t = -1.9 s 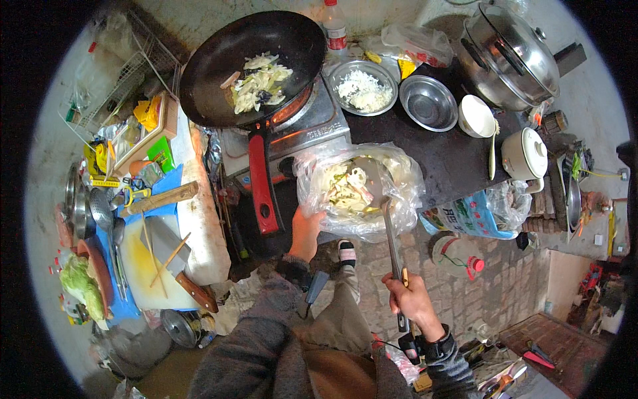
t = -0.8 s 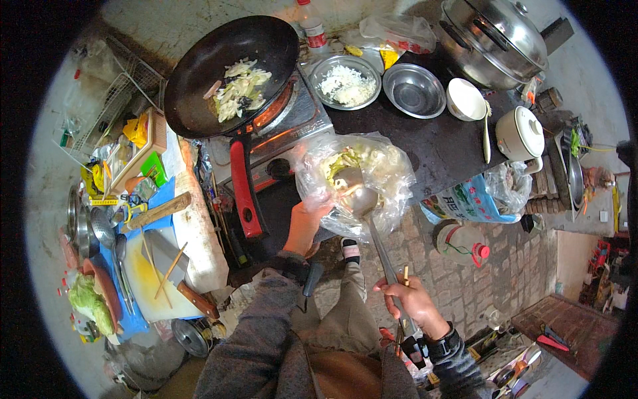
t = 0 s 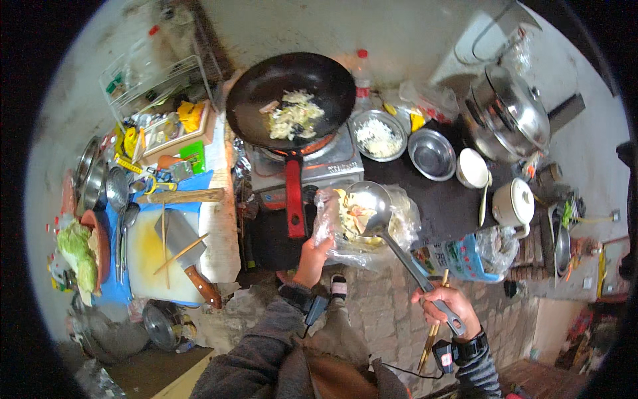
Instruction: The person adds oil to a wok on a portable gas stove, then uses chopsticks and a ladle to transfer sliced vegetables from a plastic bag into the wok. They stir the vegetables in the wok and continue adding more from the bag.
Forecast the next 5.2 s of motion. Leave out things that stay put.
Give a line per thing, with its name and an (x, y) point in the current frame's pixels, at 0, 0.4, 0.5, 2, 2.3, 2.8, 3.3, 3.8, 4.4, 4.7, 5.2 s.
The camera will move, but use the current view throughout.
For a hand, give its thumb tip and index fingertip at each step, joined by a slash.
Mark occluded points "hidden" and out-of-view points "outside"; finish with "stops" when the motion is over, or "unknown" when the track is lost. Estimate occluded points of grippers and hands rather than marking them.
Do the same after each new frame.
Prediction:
long metal ladle: (393, 245) (347, 122) (324, 102) (430, 251) (428, 252) (413, 250) (424, 251) (420, 257) (420, 268) (413, 262) (406, 262)
pair of wooden chopsticks: (436, 321) (401, 219) (356, 146) (449, 320) (435, 305) (442, 321) (438, 310) (434, 307) (442, 325) (440, 309) (434, 319)
clear plastic bag of sliced vegetables: (365, 221) (370, 224) (368, 222) (381, 227) (379, 228) (373, 230) (377, 231) (375, 231) (372, 233) stops
left hand: (330, 238)/(333, 230) (339, 236)/(342, 233) (340, 237)/(343, 233) (336, 246)/(332, 238) (372, 255)/(376, 255) (367, 260)/(370, 255) (376, 267)/(378, 262) (381, 266)/(382, 259) (375, 267)/(378, 262) (365, 265)/(367, 259) (361, 259)/(362, 255)
right hand: (427, 293)/(414, 301) (374, 181)/(373, 187) (351, 156)/(357, 158) (429, 301)/(436, 297) (428, 304)/(433, 301) (422, 310)/(426, 300) (431, 310)/(436, 305) (427, 307)/(426, 303) (431, 306)/(424, 306) (425, 307)/(419, 306) (427, 296)/(415, 300)

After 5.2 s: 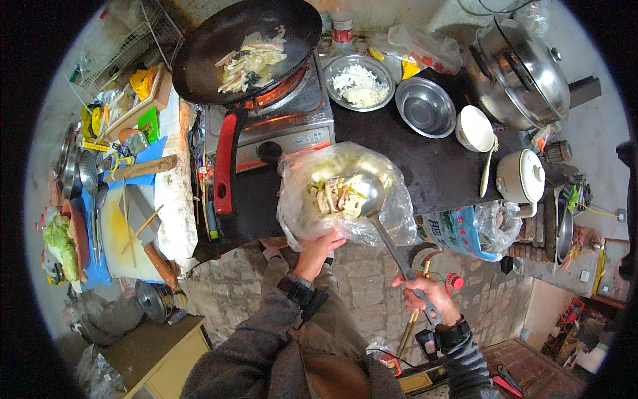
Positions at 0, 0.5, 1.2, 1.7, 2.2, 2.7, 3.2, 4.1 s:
long metal ladle: (386, 237) (396, 237) (370, 215) (247, 44) (398, 171) (395, 218) (382, 223) (371, 241)
pair of wooden chopsticks: (415, 311) (433, 318) (436, 338) (280, 83) (453, 289) (432, 305) (391, 284) (387, 314)
left hand: (334, 228)/(337, 223) (336, 232)/(340, 228) (331, 237)/(337, 231) (333, 239)/(335, 233) (321, 225)/(329, 220) (320, 226)/(325, 221) (319, 224)/(325, 218) (317, 224)/(320, 218)
right hand: (408, 282)/(394, 284) (428, 285)/(414, 291) (437, 284)/(413, 294) (280, 92)/(297, 89) (427, 276)/(416, 265) (400, 288)/(408, 282) (382, 284)/(387, 281) (376, 288)/(367, 287)

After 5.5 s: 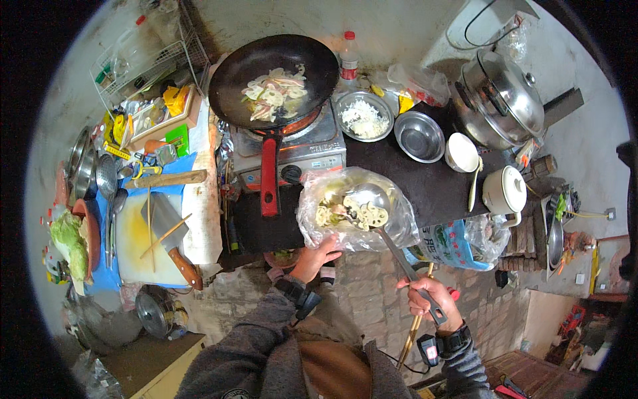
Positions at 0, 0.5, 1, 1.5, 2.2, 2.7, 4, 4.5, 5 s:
long metal ladle: (390, 242) (374, 170) (275, 76) (403, 208) (380, 240) (380, 249) (379, 243) (389, 251) (398, 258)
pair of wooden chopsticks: (417, 317) (434, 283) (307, 114) (441, 288) (387, 290) (398, 304) (392, 296) (397, 326) (407, 321)
left hand: (330, 238)/(334, 230) (342, 234)/(343, 233) (335, 233)/(338, 237) (316, 221)/(301, 222) (309, 229)/(309, 225) (317, 232)/(312, 228) (316, 237)/(318, 230) (316, 231)/(311, 218) (335, 217)/(334, 200)
right hand: (416, 281)/(399, 286) (436, 230)/(415, 237) (303, 120)/(313, 124) (423, 284)/(416, 276) (379, 288)/(382, 285) (383, 294)/(378, 294) (377, 286)/(372, 287) (392, 298)/(382, 295) (398, 303)/(389, 301)

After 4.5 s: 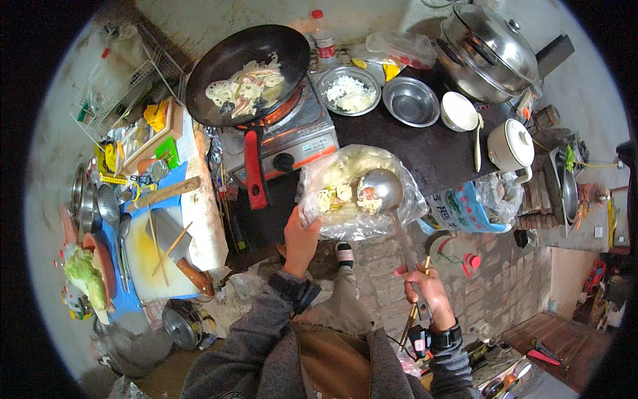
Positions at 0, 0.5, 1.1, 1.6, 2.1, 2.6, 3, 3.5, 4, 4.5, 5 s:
long metal ladle: (397, 225) (408, 231) (397, 223) (384, 225) (387, 226) (399, 224) (334, 122) (283, 63) (287, 70) stops
pair of wooden chopsticks: (416, 303) (426, 297) (420, 277) (407, 272) (417, 294) (435, 308) (413, 240) (379, 112) (383, 74) (405, 207) (391, 200)
left hand: (318, 216)/(310, 204) (338, 199)/(333, 182) (311, 221)/(306, 203) (332, 233)/(324, 213) (327, 231)/(321, 215) (325, 215)/(323, 199) (334, 212)/(328, 202) (335, 218)/(328, 207) (335, 218)/(326, 208) (305, 189)/(304, 192) (297, 187)/(302, 194)
right hand: (407, 275)/(397, 273) (415, 279)/(405, 278) (406, 271)/(398, 273) (397, 275)/(397, 273) (405, 266)/(394, 267) (432, 268)/(413, 273) (398, 166)/(375, 180) (312, 101)/(322, 98) (332, 86)/(335, 71) (432, 203)/(417, 208) (411, 195)/(403, 198)

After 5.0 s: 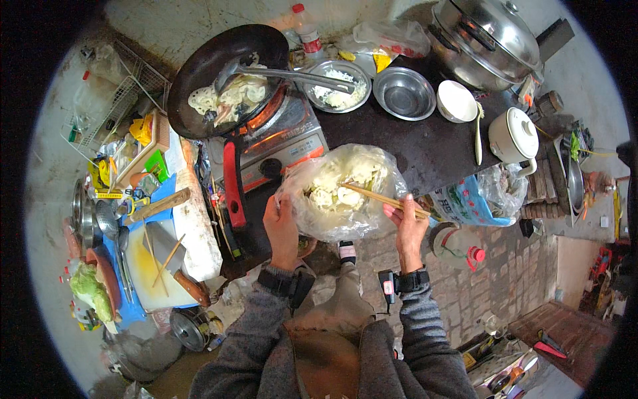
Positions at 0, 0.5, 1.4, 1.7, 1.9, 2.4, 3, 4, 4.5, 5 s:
pair of wooden chopsticks: (386, 200) (378, 207) (378, 209) (398, 214) (412, 210) (271, 81) (398, 211) (397, 215) (396, 207) (408, 196)
pink meat slice: hidden hidden (330, 184) (343, 190) (353, 186) (230, 97) (235, 111) stops
left hand: (284, 194)/(290, 201) (284, 194)/(290, 197) (286, 191)/(293, 195) (286, 189)/(294, 192) (289, 189)/(294, 190) (302, 188)/(305, 190) (291, 190)/(300, 191) (286, 189)/(295, 190) (287, 192)/(296, 192) (291, 190)/(299, 191)
right hand: (407, 195)/(398, 198) (397, 202)/(390, 206) (406, 209)/(397, 212) (433, 216)/(423, 218) (449, 211)/(440, 213) (296, 59)/(293, 71) (435, 212)/(426, 217) (426, 216)/(419, 218) (422, 202)/(415, 206) (447, 193)/(439, 195)

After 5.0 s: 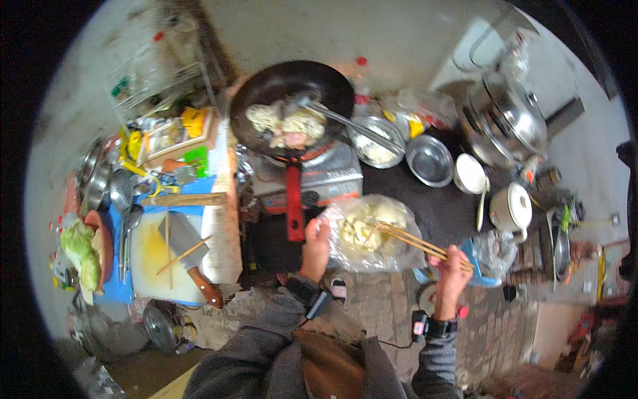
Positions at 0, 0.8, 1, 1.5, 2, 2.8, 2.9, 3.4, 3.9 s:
pair of wooden chopsticks: (424, 245) (410, 252) (380, 238) (421, 237) (405, 228) (412, 240) (414, 239) (417, 226) (401, 213)
left hand: (323, 222)/(329, 224) (323, 223)/(331, 221) (324, 219)/(332, 215) (326, 212)/(337, 208) (325, 209)/(333, 198) (333, 215)/(334, 197) (335, 216)/(336, 198) (341, 213)/(339, 194) (346, 211)/(344, 191)
right hand: (455, 247)/(448, 248) (430, 253)/(426, 253) (385, 238)/(384, 234) (425, 236)/(425, 234) (399, 225)/(401, 222) (412, 235)/(415, 233) (419, 235)/(419, 235) (429, 221)/(425, 222) (418, 205)/(413, 207)

